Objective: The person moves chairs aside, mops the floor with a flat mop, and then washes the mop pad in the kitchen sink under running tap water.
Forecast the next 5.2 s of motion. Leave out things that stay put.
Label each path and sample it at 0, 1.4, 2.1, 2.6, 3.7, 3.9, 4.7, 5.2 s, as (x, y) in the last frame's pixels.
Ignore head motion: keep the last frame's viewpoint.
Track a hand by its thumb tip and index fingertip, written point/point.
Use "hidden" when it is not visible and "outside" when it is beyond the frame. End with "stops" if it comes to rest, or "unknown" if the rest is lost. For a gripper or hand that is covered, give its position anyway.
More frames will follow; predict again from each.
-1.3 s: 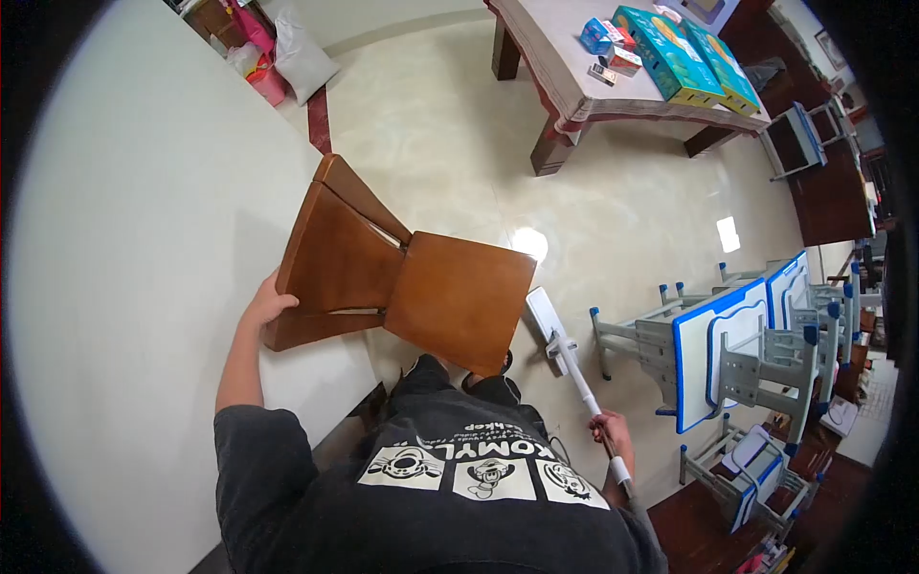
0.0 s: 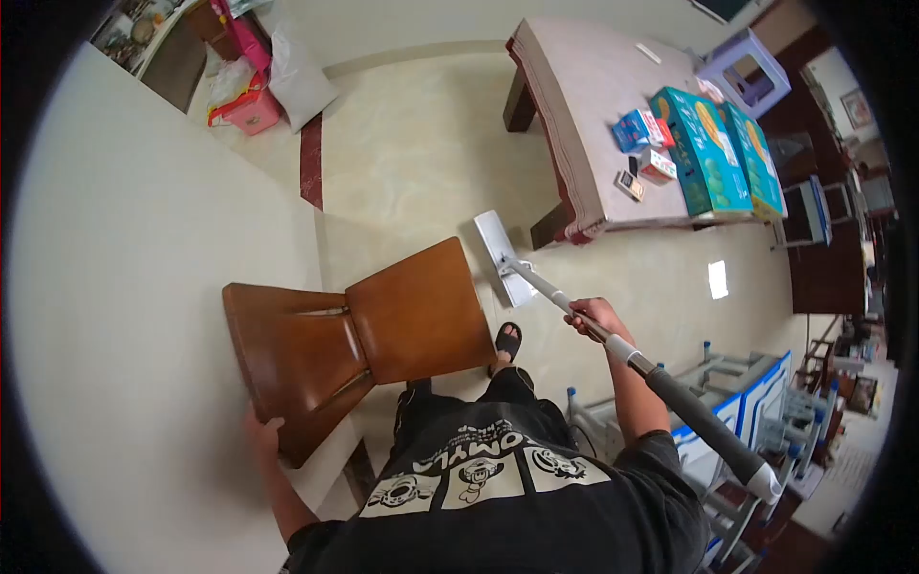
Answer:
flat mop with white head and gray grip: (564, 303) (534, 152) (427, 47) (443, 79) (448, 47) (445, 47) (389, 125) (465, 107)
left hand: (280, 421)/(264, 393) (517, 143)/(507, 145) (426, 59)/(423, 62) (443, 94)/(424, 91) (453, 62)/(444, 54) (453, 60)/(446, 52) (407, 155)/(405, 142) (481, 127)/(488, 117)
right hand: (573, 304)/(570, 311) (567, 151)/(558, 143) (461, 54)/(467, 56) (481, 89)/(479, 97) (430, 48)/(438, 56) (420, 52)/(426, 61) (310, 105)/(323, 121) (385, 89)/(395, 101)

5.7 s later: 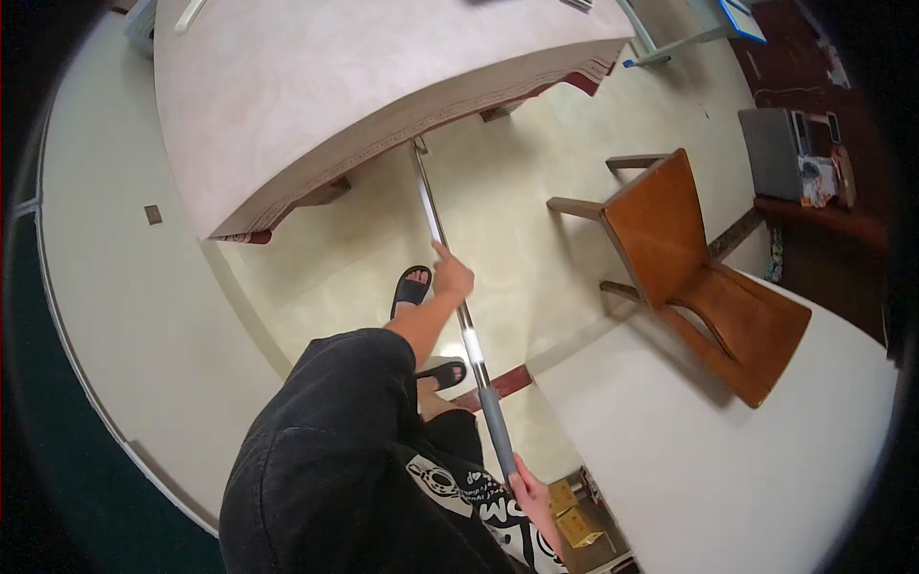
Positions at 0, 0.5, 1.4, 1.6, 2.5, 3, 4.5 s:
flat mop with white head and gray grip: (464, 316) (502, 466) (479, 326) (488, 398) (534, 317) (501, 441) (461, 311)
left hand: (460, 271)/(430, 243) (504, 420)/(478, 391) (470, 286)/(448, 252) (477, 356)/(460, 325) (534, 287)/(527, 250) (497, 420)/(487, 391) (431, 254)/(422, 236)
right hand: (511, 477)/(514, 457) outside (504, 461)/(506, 438) (506, 521)/(511, 500) (506, 454)/(515, 434) (507, 533)/(506, 521) (512, 453)/(511, 423)

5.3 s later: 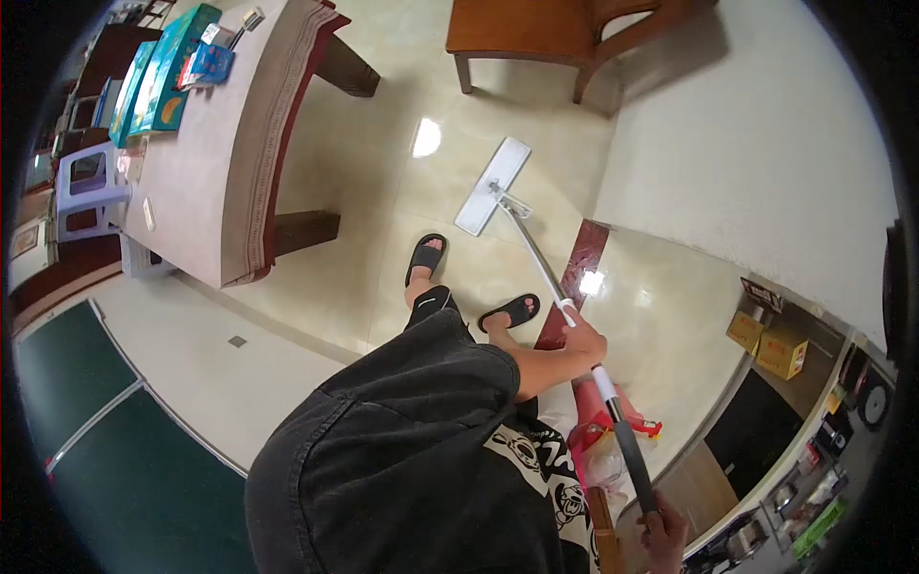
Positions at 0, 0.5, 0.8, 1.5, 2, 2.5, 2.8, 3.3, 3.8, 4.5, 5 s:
brown wooden chair: (574, 24) (574, 24) (574, 24) (574, 24) (574, 24) (592, 14) (574, 17) (497, 33) (449, 101) (404, 125) (412, 100)
flat mop with white head and gray grip: (595, 364) (438, 218) (312, 193) (570, 262) (654, 23) outside outside (717, 115) (708, 267) (688, 166) (705, 158)
left hand: (588, 336)/(556, 307) (456, 208)/(419, 208) (324, 183)/(312, 182) (578, 247)/(538, 227) (631, 94)/(617, 116) outside/(673, 12) outside/(639, 7) (463, 48)/(464, 58) (425, 169)/(435, 184) (407, 227)/(423, 234) (419, 152)/(428, 162)
right hand: (656, 512)/(658, 498) (543, 361)/(532, 295) (343, 241)/(350, 218) (642, 528)/(678, 476) unknown

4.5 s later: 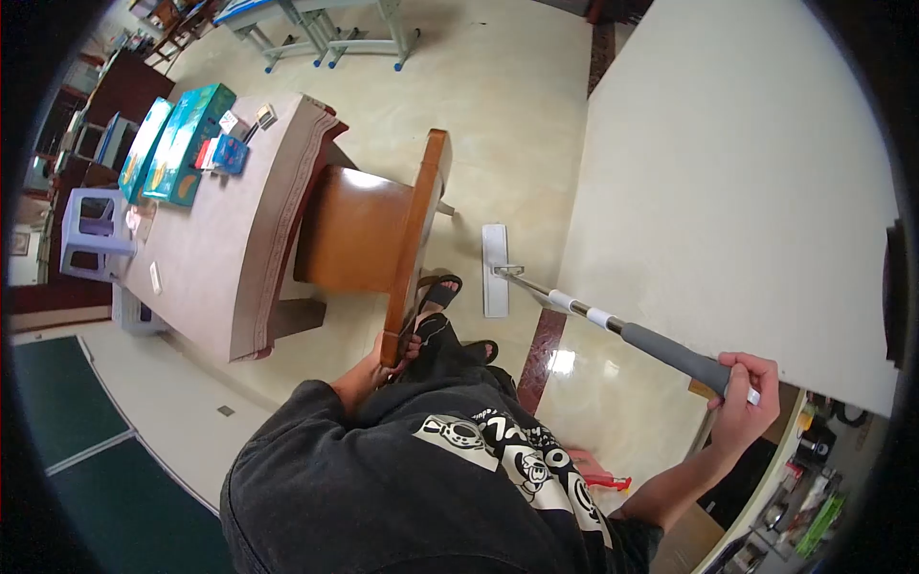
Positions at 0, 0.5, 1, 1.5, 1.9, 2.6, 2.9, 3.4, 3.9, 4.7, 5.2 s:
brown wooden chair: (391, 234) (398, 214) (398, 222) (386, 262) (362, 237) (308, 219) stops
flat mop with white head and gray grip: (579, 307) (586, 304) (611, 378) (598, 407) (601, 402) (611, 379) (568, 356) (544, 321) (449, 157) (494, 230) (535, 216)
left hand: (399, 329)/(412, 335) (410, 273)/(418, 282) (434, 240)/(419, 186) (434, 338)/(413, 284) (376, 263)/(365, 213) (375, 249)/(367, 236) (564, 324)/(559, 335) (537, 300)/(536, 305) (446, 161)/(432, 164) (497, 226)/(474, 204) (536, 215)/(516, 211)
right hand: (743, 366)/(737, 361) (740, 372)/(736, 366) (717, 430)/(717, 427) (725, 429)/(723, 426) (724, 428)/(726, 426) (695, 463)/(697, 459) (656, 501)/(661, 480) (633, 460)/(638, 424) (524, 208)/(518, 184) (531, 327)/(542, 324) (622, 324)/(624, 282)

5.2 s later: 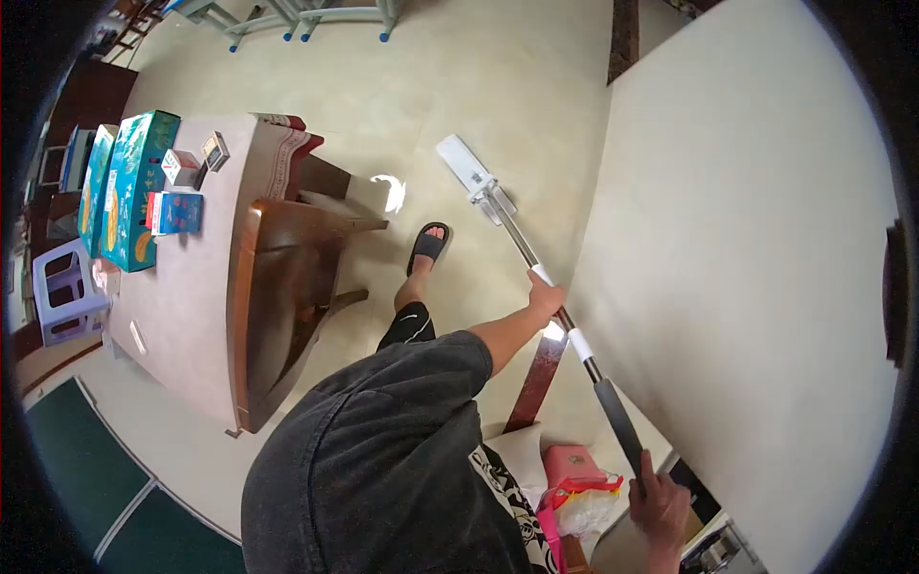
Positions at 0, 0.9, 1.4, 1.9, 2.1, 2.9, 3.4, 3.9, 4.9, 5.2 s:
flat mop with white head and gray grip: (564, 319) (383, 70) (309, 23) (319, 23) (363, 29) (362, 16) (446, 91) (511, 48) (311, 34) (295, 31)
left hand: (560, 287)/(536, 274) (384, 76)/(377, 87) (312, 34)/(306, 44) (323, 33)/(311, 39) (371, 45)/(359, 46) (367, 22)/(350, 22) (440, 102)/(421, 94) (515, 72)/(484, 65) (316, 42)/(298, 40) (303, 42)/(286, 43)
right hand: (635, 488)/(648, 453) (462, 64)/(457, 47) outside outside/(359, 4) outside/(407, 3) (393, 12)/(385, 25) (559, 130)/(546, 142) (634, 35)/(638, 46) (339, 27)/(339, 43) (321, 14)/(316, 28)

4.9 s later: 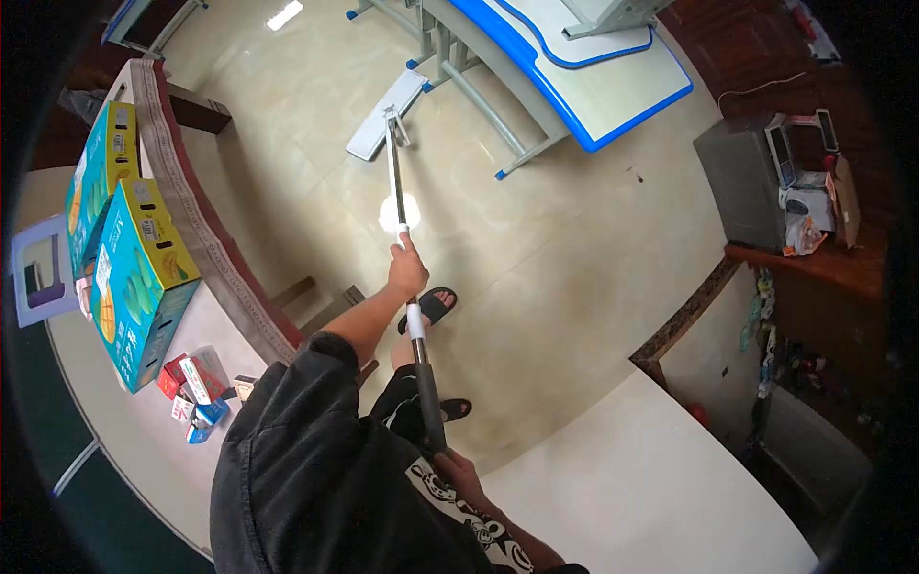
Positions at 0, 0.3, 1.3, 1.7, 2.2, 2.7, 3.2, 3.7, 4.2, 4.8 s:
flat mop with white head and gray grip: (412, 306) (396, 273) (509, 512) (445, 425) (450, 436) (534, 533) (575, 524) (632, 358) (646, 315) (480, 529)
left hand: (415, 266)/(397, 232) (401, 237)/(382, 205) (506, 483)/(504, 468) (441, 385)/(418, 361) (443, 392)/(411, 375) (540, 494)/(525, 482) (578, 489)/(560, 468) (624, 324)/(613, 293) (636, 287)/(642, 261) (473, 502)/(491, 489)
right hand: (436, 453)/(426, 452) (431, 413)/(416, 410) outside (490, 524)/(473, 523) (517, 535)/(516, 540) outside outside (620, 483)/(635, 465) (626, 423)/(620, 413) outside

